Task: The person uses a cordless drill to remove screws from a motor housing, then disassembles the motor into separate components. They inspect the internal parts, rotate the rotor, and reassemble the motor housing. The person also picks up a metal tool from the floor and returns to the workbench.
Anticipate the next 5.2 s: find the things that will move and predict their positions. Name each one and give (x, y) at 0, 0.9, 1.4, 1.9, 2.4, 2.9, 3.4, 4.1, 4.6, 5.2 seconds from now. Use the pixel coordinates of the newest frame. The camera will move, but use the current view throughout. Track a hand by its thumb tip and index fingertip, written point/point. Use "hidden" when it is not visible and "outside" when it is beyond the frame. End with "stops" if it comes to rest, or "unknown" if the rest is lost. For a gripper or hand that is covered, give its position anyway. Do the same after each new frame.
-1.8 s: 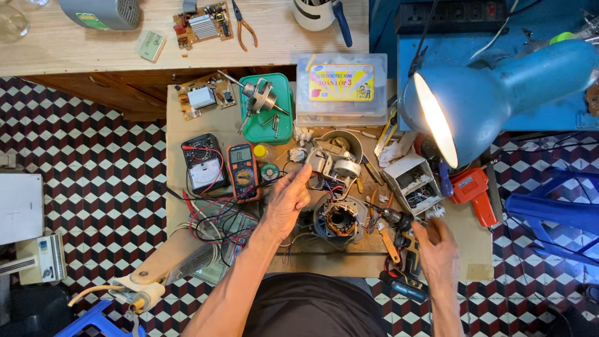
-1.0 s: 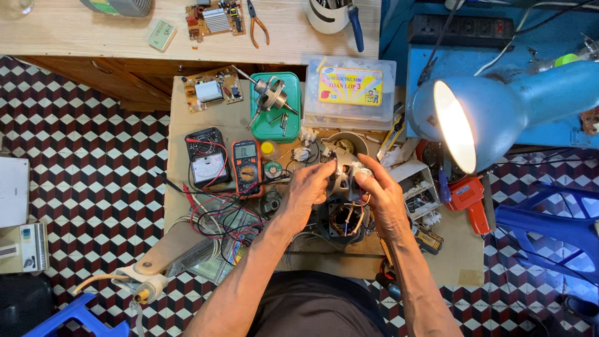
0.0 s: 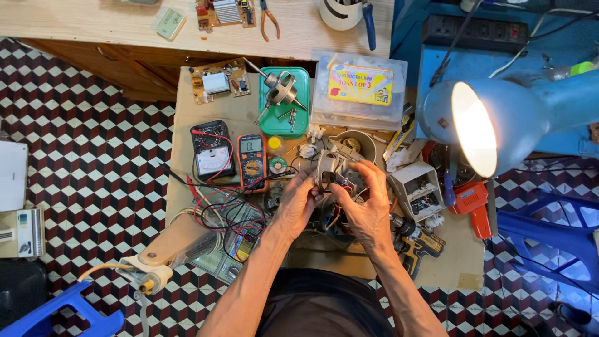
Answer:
metal motor end cover: (327, 171) (318, 181) (326, 185) (324, 181) (323, 178) (346, 190) (309, 183) (308, 182) (313, 178) (380, 181)
small round motor with wires: (352, 172) (347, 181) (346, 187) (341, 181) (345, 183) (376, 189) (337, 183) (334, 185) (342, 181) (401, 188)
left hand: (316, 172)/(320, 169) (305, 178)/(311, 179) (307, 153)/(304, 156) (302, 148)/(299, 150) (307, 144)/(306, 145) (296, 162)/(301, 161) (228, 104)/(233, 111) (245, 122)/(250, 118) (218, 96)/(221, 96) (368, 198)/(353, 160)
right hand: (333, 190)/(352, 165) (324, 200)/(332, 179) (327, 205)/(331, 188) (323, 199)/(328, 182) (324, 198)/(331, 182) (359, 202)/(363, 190) (322, 199)/(325, 184) (321, 201)/(324, 186) (326, 195)/(331, 182) (410, 191)/(397, 177)

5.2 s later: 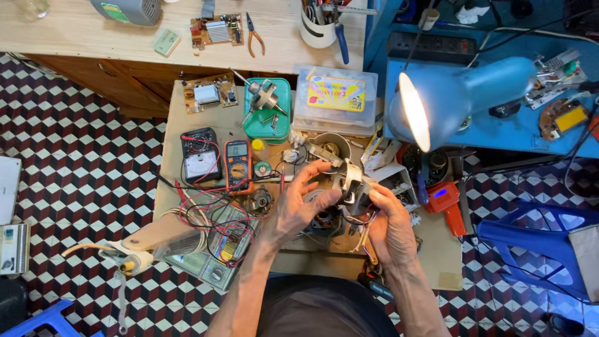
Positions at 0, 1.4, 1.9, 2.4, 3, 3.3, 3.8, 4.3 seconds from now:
metal motor end cover: (349, 183) (359, 163) (350, 162) (344, 164) (348, 174) stops
small round motor with wires: (367, 190) (376, 164) (372, 171) (365, 172) hidden hidden hidden hidden
left hand: (334, 195)/(325, 166) (367, 172)/(357, 152) (360, 178)/(352, 160) (365, 188)/(344, 164) (363, 203)/(346, 165) (364, 207)/(349, 171) stops
right hand: (376, 194)/(367, 182) (385, 165)/(374, 159) (370, 174)/(370, 161) (377, 174)/(365, 165) (367, 178)/(358, 180) (368, 180)/(358, 184) (367, 182)/(358, 186) (366, 185)/(358, 188)

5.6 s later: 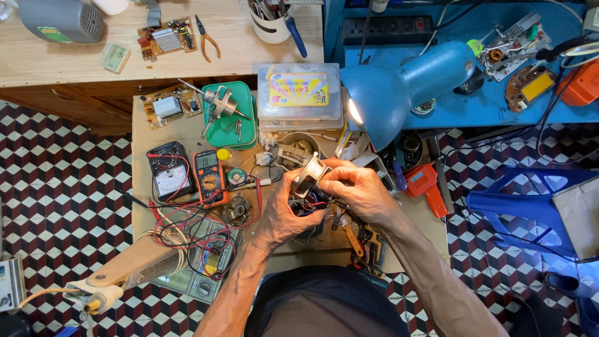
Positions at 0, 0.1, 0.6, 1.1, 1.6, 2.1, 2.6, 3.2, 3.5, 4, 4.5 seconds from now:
metal motor end cover: (308, 178) (308, 178) (304, 179) (287, 180) (182, 230) (183, 220) (172, 213) (238, 149) (228, 141) (231, 139) (250, 164)
small round motor with wires: hidden hidden hidden (310, 183) (204, 217) (204, 206) (191, 197) (267, 140) (308, 106) (307, 85) (322, 86)
left hand: (325, 213)/(307, 169) (325, 212)/(307, 169) (323, 210)/(306, 172) (310, 197)/(293, 175) (193, 230)/(185, 217) (190, 218)/(192, 211) (178, 208)/(178, 205) (221, 150)/(232, 142) (201, 139)/(218, 130) (204, 135)/(222, 128) (234, 162)/(245, 152)
right hand: (324, 185)/(321, 188) (327, 184)/(319, 186) (328, 182)/(325, 190) (321, 173)/(318, 178) (191, 168)/(195, 165) (204, 141)/(208, 140) (171, 135)/(182, 137) (267, 133)/(272, 126) (291, 110)/(316, 91) (295, 96)/(317, 66) (354, 186)/(361, 174)

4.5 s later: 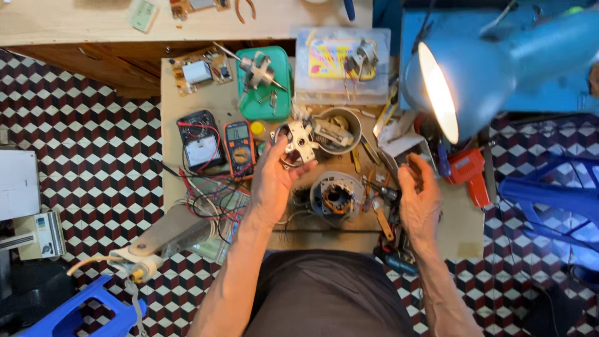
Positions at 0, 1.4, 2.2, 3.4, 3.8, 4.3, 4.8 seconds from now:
metal motor end cover: (298, 142) (415, 153) (395, 124) (410, 126) stops
left hand: (281, 139)/(292, 129) (422, 193)/(434, 150) (394, 173)/(403, 162) (425, 168)/(378, 88) (425, 165)/(380, 86) (425, 169)/(389, 86) (416, 165)/(394, 89)
right hand: (405, 171)/(411, 157) (428, 177)/(391, 148) (440, 132)/(404, 125) (464, 142)/(419, 110) (468, 135)/(416, 110) (473, 138)/(405, 127) (472, 142)/(401, 135)

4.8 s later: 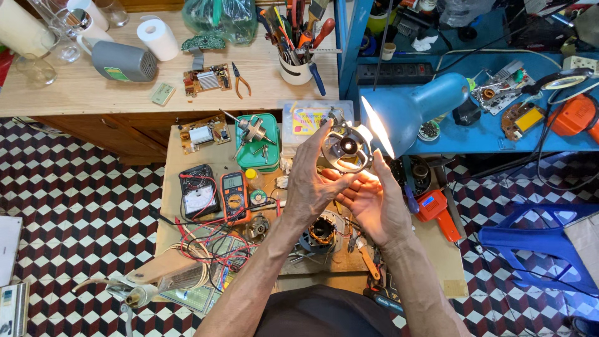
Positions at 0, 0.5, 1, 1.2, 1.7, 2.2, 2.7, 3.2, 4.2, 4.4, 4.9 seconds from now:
metal motor end cover: (346, 148) (344, 148) (345, 146) (345, 146) (345, 145) (319, 156) (310, 220) (347, 220) (353, 202) (354, 205) (353, 210)
rotor with shaft and front housing: (253, 130) (253, 130) (253, 130) (253, 130) (253, 130) (253, 130) (253, 130) (253, 130) (268, 164) (284, 190) (309, 197)
left hand: (353, 178)/(327, 123) (352, 175)/(323, 121) (353, 174)/(324, 121) (353, 175)/(322, 122) (358, 178)/(322, 122) (329, 181)/(302, 144) (294, 218)/(314, 225) (243, 130)/(221, 127) (242, 145)/(261, 149) (257, 172)/(276, 172) (277, 185)/(297, 183)
right hand: (383, 156)/(342, 160) (379, 159)/(343, 159) (378, 159)/(343, 161) (377, 159)/(343, 160) (377, 154)/(345, 153) (362, 180)/(353, 171) (312, 249)/(317, 195) (342, 242)/(362, 207) (364, 222)/(355, 193) stops

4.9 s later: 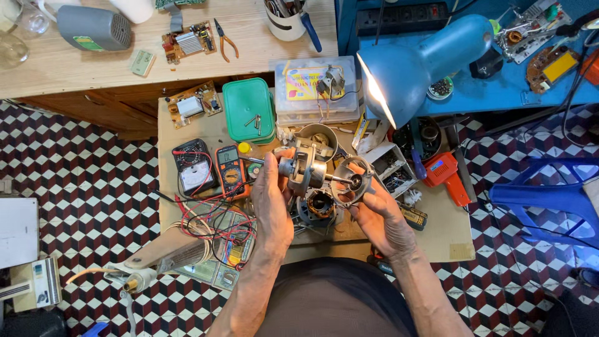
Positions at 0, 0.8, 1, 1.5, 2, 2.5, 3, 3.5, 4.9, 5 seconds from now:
metal motor end cover: (352, 181) (347, 185) (345, 186) (336, 191) (331, 187) (306, 192) (305, 196) (298, 194) stops
rotor with shaft and front housing: (304, 168) (303, 175) (304, 176) (310, 183) (303, 183) (284, 190) stops
left hand: (266, 159)/(289, 154) (264, 163)/(289, 156) (269, 163)/(293, 155) (280, 167)/(301, 165) (266, 172)/(292, 165) (252, 179)/(271, 171) (270, 181)/(289, 175) (279, 185)/(299, 174) (269, 185)/(284, 178) (258, 183)/(274, 177)
right hand: (367, 196)/(352, 165) (364, 200)/(344, 169) (363, 203)/(343, 171) (342, 213)/(339, 176) (324, 216)/(336, 169) (294, 223)/(318, 169) (286, 216)/(312, 164) (281, 218)/(308, 168) stops

